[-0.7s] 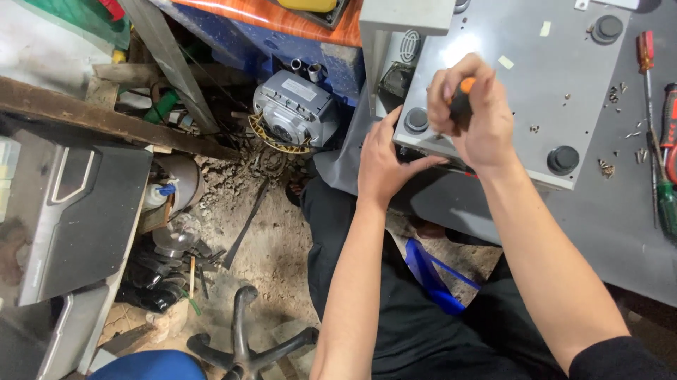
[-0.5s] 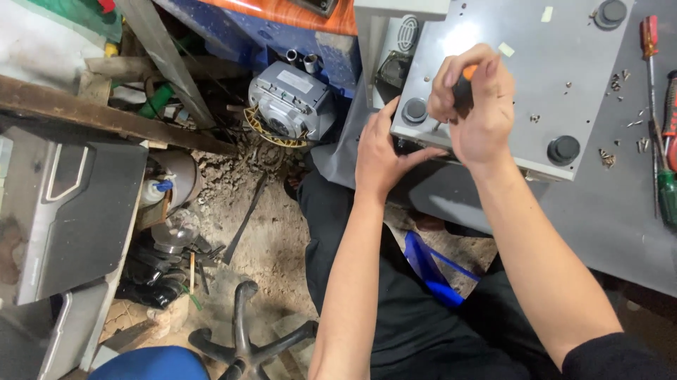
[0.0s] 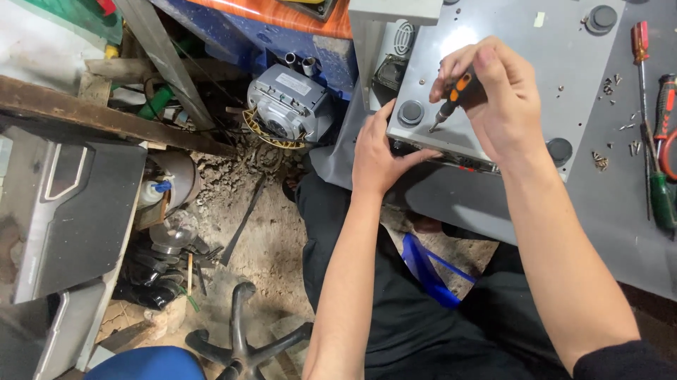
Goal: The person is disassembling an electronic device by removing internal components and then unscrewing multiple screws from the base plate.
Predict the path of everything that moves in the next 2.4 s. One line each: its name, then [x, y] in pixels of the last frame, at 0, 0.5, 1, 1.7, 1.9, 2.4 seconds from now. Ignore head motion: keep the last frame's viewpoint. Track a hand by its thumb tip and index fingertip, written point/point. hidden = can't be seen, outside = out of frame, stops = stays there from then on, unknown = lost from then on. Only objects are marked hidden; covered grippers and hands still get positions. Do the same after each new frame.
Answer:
orange and black screwdriver: [454, 96] [482, 91] [460, 102] [464, 107] [465, 108] [483, 118]
right hand: [479, 51]/[455, 77] [502, 37]/[482, 96] [501, 48]/[471, 89] [443, 101]/[461, 117] [486, 63]/[470, 103] [492, 79]/[489, 113]

